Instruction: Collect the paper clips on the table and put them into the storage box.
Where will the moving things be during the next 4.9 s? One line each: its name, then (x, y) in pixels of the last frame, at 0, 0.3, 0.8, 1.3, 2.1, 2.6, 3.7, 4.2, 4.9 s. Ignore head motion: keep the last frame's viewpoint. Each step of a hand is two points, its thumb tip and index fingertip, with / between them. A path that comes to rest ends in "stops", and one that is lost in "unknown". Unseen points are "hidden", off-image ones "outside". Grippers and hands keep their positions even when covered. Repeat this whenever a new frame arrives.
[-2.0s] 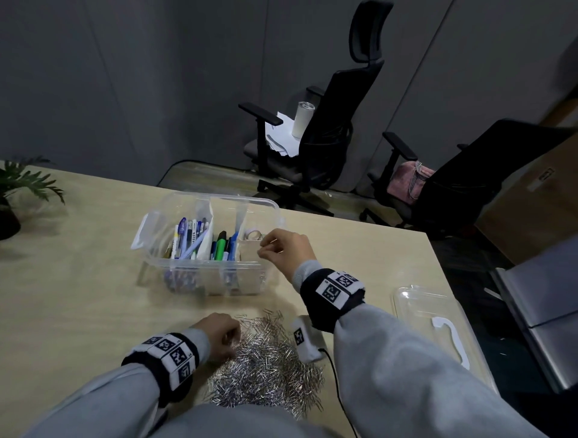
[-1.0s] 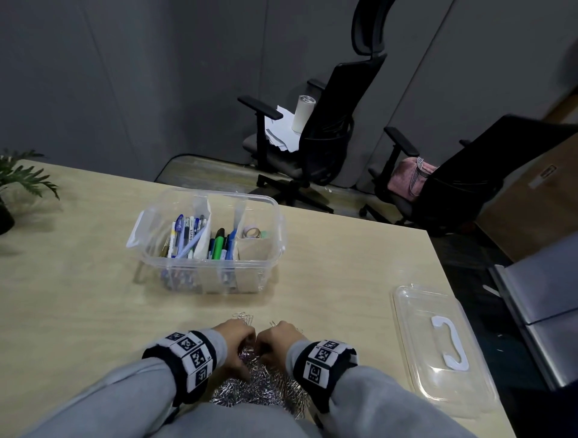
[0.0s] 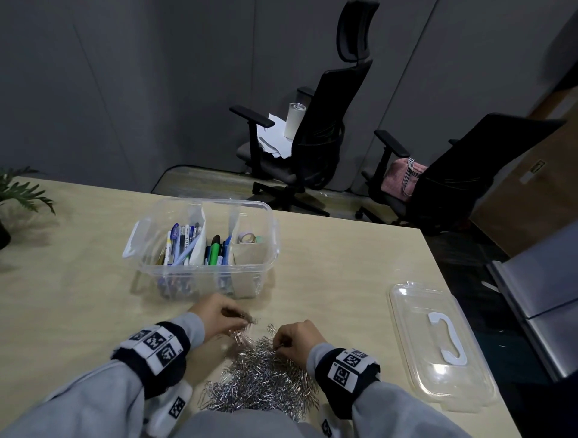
pile of silver paper clips: (259, 379) (259, 379) (259, 379) (259, 379) (259, 379) (259, 379) (271, 384) (268, 380) (263, 372)
small bunch of paper clips: (242, 331) (243, 268) (248, 256) (245, 254) (236, 251) (236, 251) hidden hidden hidden
small bunch of paper clips: hidden hidden hidden hidden (272, 276) (244, 246) hidden hidden hidden
left hand: (245, 327)/(251, 320) (244, 269)/(252, 261) (252, 263)/(255, 253) (248, 257)/(253, 253) (234, 239)/(243, 240) (232, 239)/(242, 237) (257, 373)/(268, 353) (262, 344)/(267, 335) (255, 262)/(258, 252)
right hand: (276, 348)/(273, 342) (280, 348)/(275, 345) (280, 357)/(275, 338) (287, 355)/(279, 349) (273, 280)/(273, 272) (246, 254)/(245, 244) (290, 369)/(284, 361) (294, 343)/(288, 340) (299, 319)/(294, 315)

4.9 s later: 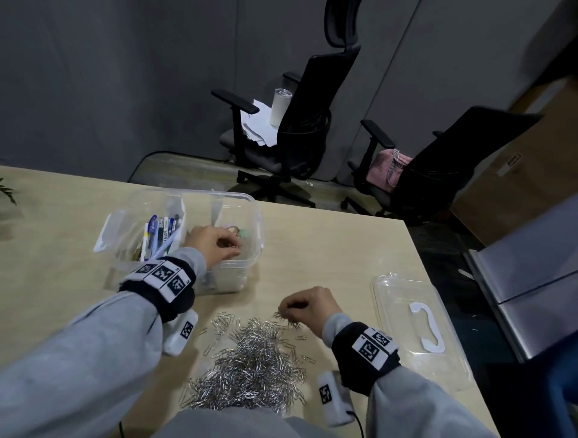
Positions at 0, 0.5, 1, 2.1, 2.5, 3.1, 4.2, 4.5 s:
pile of silver paper clips: (247, 368) (247, 368) (247, 368) (244, 385) (241, 381) (246, 366) stops
small bunch of paper clips: (284, 318) (237, 245) hidden hidden hidden hidden hidden hidden
left hand: (238, 256)/(241, 246) (227, 239)/(236, 240) (222, 238)/(234, 239) (224, 405)/(238, 349) (231, 360)/(234, 354) (237, 252)/(240, 245) (218, 245)/(233, 245) (217, 242)/(230, 244)
right hand: (283, 314)/(278, 310) (239, 243)/(237, 241) (253, 236)/(242, 230) (262, 361)/(254, 359) (259, 347)/(258, 349) (273, 319)/(271, 312) (243, 250)/(226, 245) (258, 247)/(255, 236)

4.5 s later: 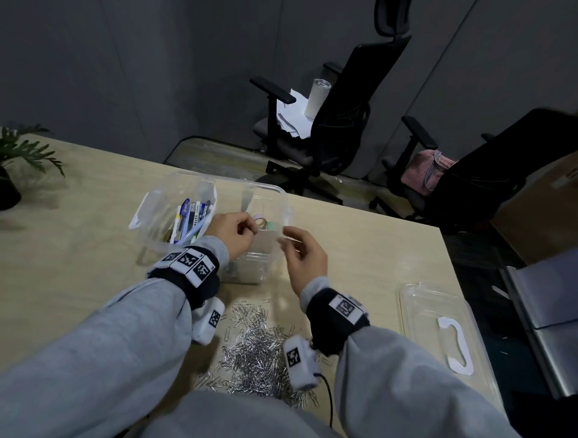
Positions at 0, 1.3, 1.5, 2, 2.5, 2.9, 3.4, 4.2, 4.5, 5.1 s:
pile of silver paper clips: (257, 359) (252, 373) (254, 375) (261, 369) (261, 369) (261, 369) (261, 369) (263, 380) (271, 375) (277, 374)
left hand: (245, 232)/(258, 235) (256, 237)/(262, 242) (257, 238)/(263, 242) (254, 233)/(259, 238) (246, 231)/(259, 236) (244, 226)/(260, 224) (238, 244)/(253, 233) (231, 424)/(258, 347) (253, 383)/(270, 344) (263, 332)/(269, 326)
right hand: (285, 240)/(283, 229) (275, 379)/(264, 340) (281, 363)/(266, 346) (288, 339)/(278, 341) (285, 278)/(281, 270) (260, 246)/(251, 239) (294, 266)/(289, 250) (287, 409)/(277, 346) (289, 376)/(279, 349) (300, 347)/(295, 343)

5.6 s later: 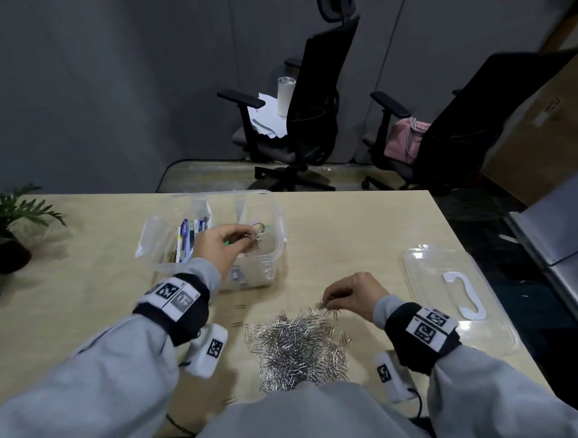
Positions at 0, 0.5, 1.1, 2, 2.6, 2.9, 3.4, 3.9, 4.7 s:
small bunch of paper clips: (323, 306) (279, 227) hidden hidden hidden hidden hidden hidden hidden
left hand: (251, 243)/(256, 234) (262, 248)/(257, 231) (242, 240)/(255, 231) (273, 412)/(286, 349) (286, 391)/(284, 339) (283, 419)/(282, 359) (281, 377)/(277, 327) (277, 342)/(286, 328) (268, 255)/(270, 245)
right hand: (326, 307)/(322, 304) (282, 228)/(281, 221) (271, 244)/(258, 233) (337, 401)/(312, 321) (312, 376)/(305, 338) (300, 419)/(298, 413) (303, 376)/(293, 331) (302, 336)/(293, 328) (299, 292)/(295, 285)

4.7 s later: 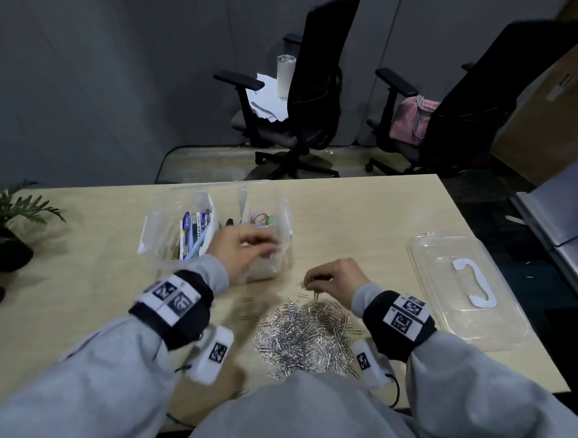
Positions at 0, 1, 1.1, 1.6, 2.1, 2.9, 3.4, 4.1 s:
pile of silver paper clips: (304, 337) (304, 337) (304, 337) (301, 340) (291, 343) (302, 346) (301, 339) (301, 339)
small bunch of paper clips: hidden hidden hidden hidden hidden hidden (324, 301) (287, 227)
left hand: (274, 250)/(277, 241) (254, 239)/(261, 238) (255, 239)/(262, 239) (253, 240)/(264, 235) (261, 276)/(256, 263) (285, 324)/(290, 316) (269, 273)/(276, 267) (261, 246)/(264, 234)
right hand: (307, 286)/(302, 279) (274, 232)/(263, 215) (282, 230)/(273, 209) (340, 363)/(322, 302) (316, 334)/(291, 315) (309, 323)/(311, 323) (326, 297)/(321, 293) (288, 231)/(285, 222)

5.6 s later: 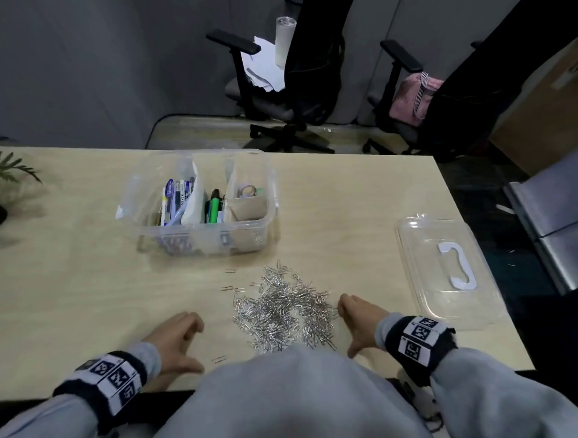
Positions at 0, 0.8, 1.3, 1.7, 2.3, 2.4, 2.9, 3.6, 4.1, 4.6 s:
pile of silver paper clips: (284, 312) (284, 312) (267, 307) (281, 305) (283, 312) stops
small bunch of paper clips: hidden hidden hidden hidden hidden hidden (303, 283) (248, 195) hidden hidden
left hand: (203, 374)/(202, 333) (231, 350)/(233, 342) (231, 336)/(230, 303) (268, 339)/(275, 282) (269, 293)/(273, 290) (269, 292)/(272, 288) (237, 203)/(240, 196) (238, 203)/(247, 197) (245, 209)/(248, 196) (231, 213)/(234, 212)
right hand: (345, 357)/(342, 316) (311, 374)/(310, 378) (296, 311)/(292, 302) (302, 321)/(286, 282) (294, 296)/(294, 294) (297, 295)/(294, 289) (305, 284)/(300, 276) (251, 201)/(249, 194) (241, 205)/(245, 203) (270, 213)/(275, 208)

